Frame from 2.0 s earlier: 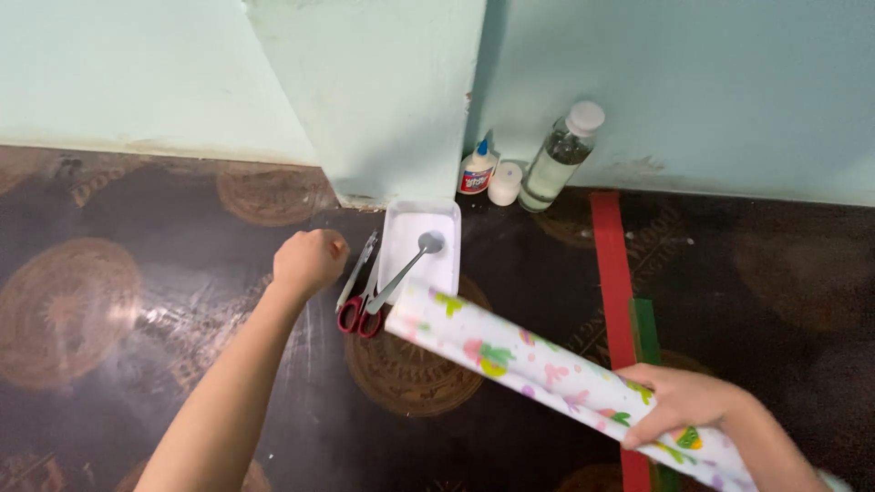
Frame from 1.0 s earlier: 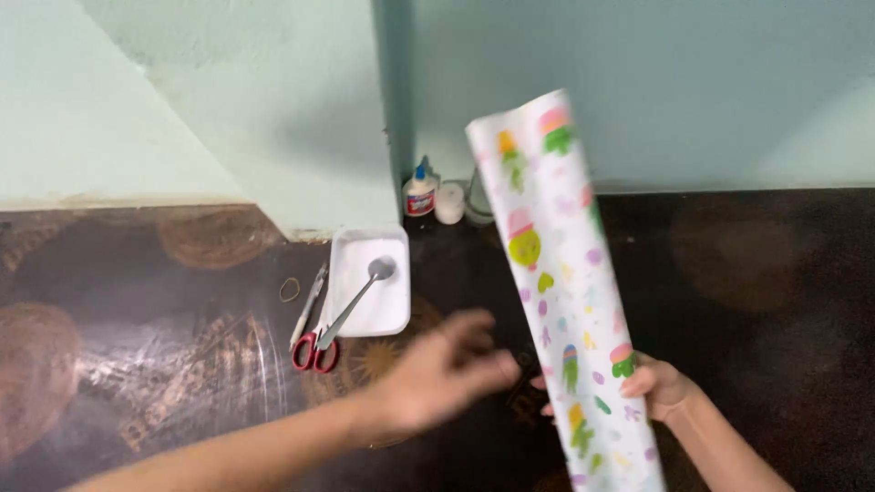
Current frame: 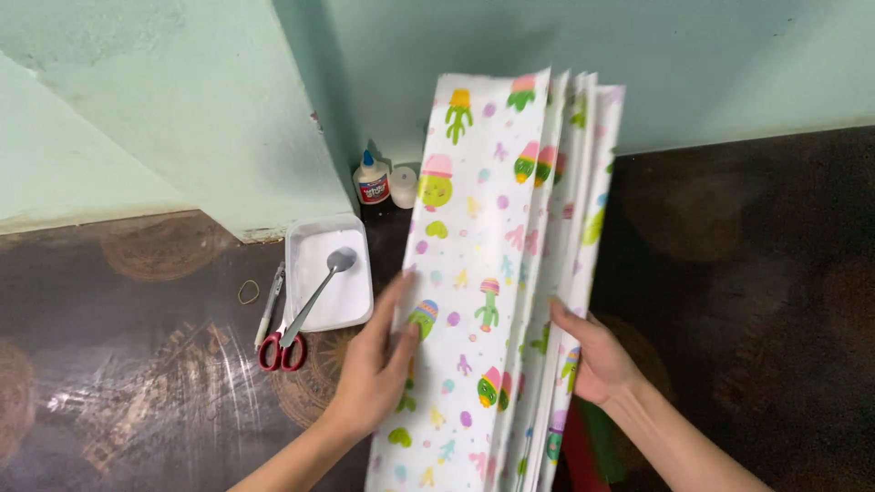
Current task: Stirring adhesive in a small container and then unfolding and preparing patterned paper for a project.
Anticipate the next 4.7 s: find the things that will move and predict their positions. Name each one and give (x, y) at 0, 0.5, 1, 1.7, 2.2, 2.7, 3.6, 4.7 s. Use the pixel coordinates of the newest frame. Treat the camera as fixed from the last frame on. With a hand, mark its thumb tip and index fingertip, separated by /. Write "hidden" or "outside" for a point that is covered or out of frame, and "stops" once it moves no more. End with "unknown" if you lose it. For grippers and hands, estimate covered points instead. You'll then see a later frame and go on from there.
stack of cactus-print wrapping paper: (495, 301) (500, 295) (502, 299) (575, 339) (566, 332) (549, 320) (467, 312) (5, 380)
single cactus-print sheet with white back: hidden hidden hidden (463, 307) (385, 482) (368, 489) (538, 395) (496, 352)
left hand: (412, 329)/(411, 276) (505, 386)/(443, 277) (504, 398)/(457, 287) (432, 335)/(404, 349) (506, 379)/(511, 364) (471, 357)/(452, 392) (387, 354)/(374, 390) outside
right hand: (551, 307)/(525, 289) (549, 316)/(516, 291) (519, 346)/(510, 294) (597, 371)/(600, 326) (619, 359)/(587, 321) (634, 325)/(586, 310) (563, 334)/(551, 355) (603, 346)/(599, 353)

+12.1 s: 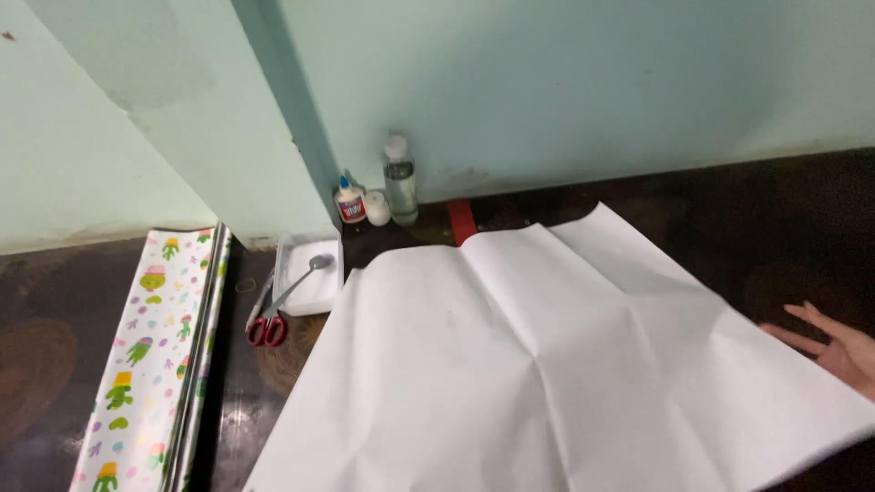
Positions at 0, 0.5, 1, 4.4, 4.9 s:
single cactus-print sheet with white back: (526, 369) (508, 328) (515, 325) (460, 358) (458, 353)
right hand: (800, 324)/(797, 313) (742, 401)/(746, 366) (517, 337)/(515, 302) (627, 391)/(611, 355) (642, 332)/(656, 327)

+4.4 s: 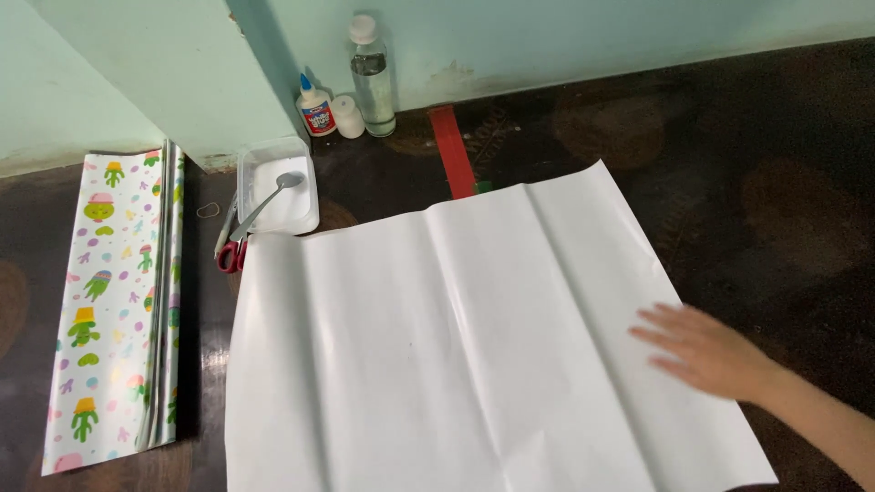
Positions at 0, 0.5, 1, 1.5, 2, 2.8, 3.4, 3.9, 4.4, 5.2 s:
single cactus-print sheet with white back: (472, 355) (470, 350) (462, 345) (446, 321) (461, 317) stops
right hand: (653, 368)/(630, 332) (660, 304)/(676, 299) (654, 302)/(652, 305) (568, 297)/(568, 297) (583, 282)/(564, 297) (573, 293)/(576, 308) (571, 300)/(572, 300) (571, 300)/(575, 302) (571, 301)/(573, 303) (521, 248)/(542, 219)

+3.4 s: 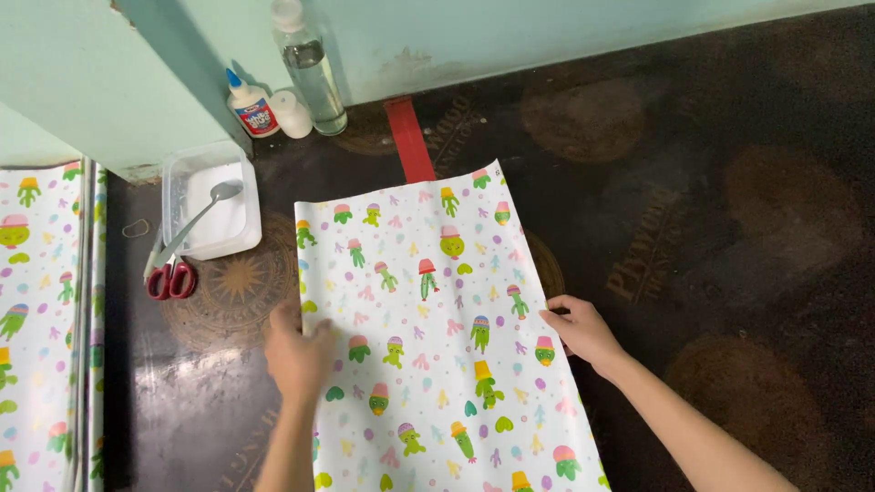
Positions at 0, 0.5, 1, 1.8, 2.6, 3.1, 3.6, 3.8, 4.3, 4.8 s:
left hand: (331, 320)/(296, 307) (535, 330)/(531, 299) (536, 330)/(537, 301) (538, 330)/(533, 301) (538, 327)/(536, 294) (539, 328)/(534, 295) (483, 292)/(481, 271) (490, 303)/(469, 264) (364, 312)/(312, 285) (471, 306)/(442, 265)
right hand: (542, 313)/(544, 311) (541, 315)/(547, 314) (541, 316)/(545, 316) (487, 257)/(510, 223) (477, 224)/(501, 195) (476, 230)/(489, 198) (488, 307)/(492, 266) (480, 316)/(487, 266) (471, 322)/(486, 266) (474, 323)/(485, 267)

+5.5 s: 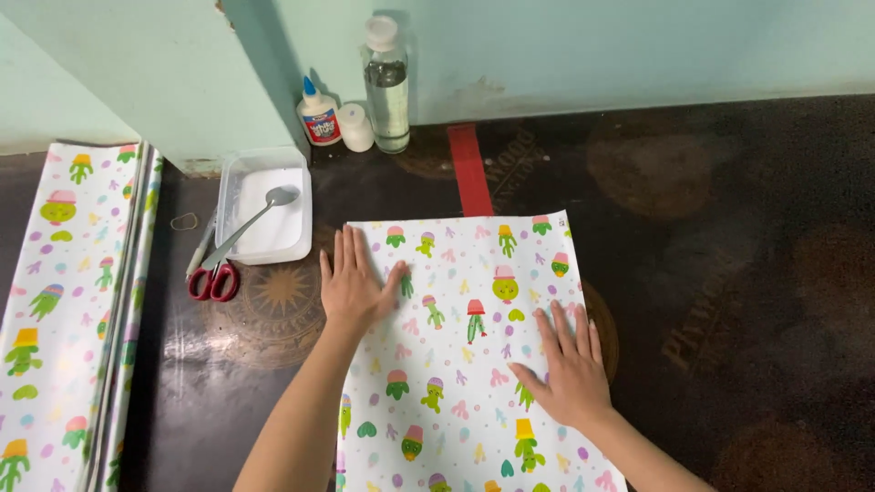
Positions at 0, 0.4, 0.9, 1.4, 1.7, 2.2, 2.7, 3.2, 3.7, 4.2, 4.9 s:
single cactus-print sheet with white back: (472, 358) (473, 364) (474, 380) (477, 385) (480, 381) (478, 389) (483, 403) (481, 398) (489, 437) (489, 430) (483, 419)
left hand: (402, 263)/(354, 227) (399, 298)/(354, 252) (360, 449)/(355, 363) outside outside outside/(482, 469) outside (346, 481)/outside (371, 332)/(373, 306) (493, 359)/(481, 325) (399, 353)/(362, 319)
right hand: (514, 369)/(538, 312) (514, 368)/(537, 311) (514, 368)/(540, 314) (515, 366)/(537, 310) (519, 366)/(542, 309) (515, 367)/(538, 310) (523, 363)/(540, 312) (583, 383)/(603, 411) outside (491, 347)/(492, 312) (562, 322)/(586, 286)

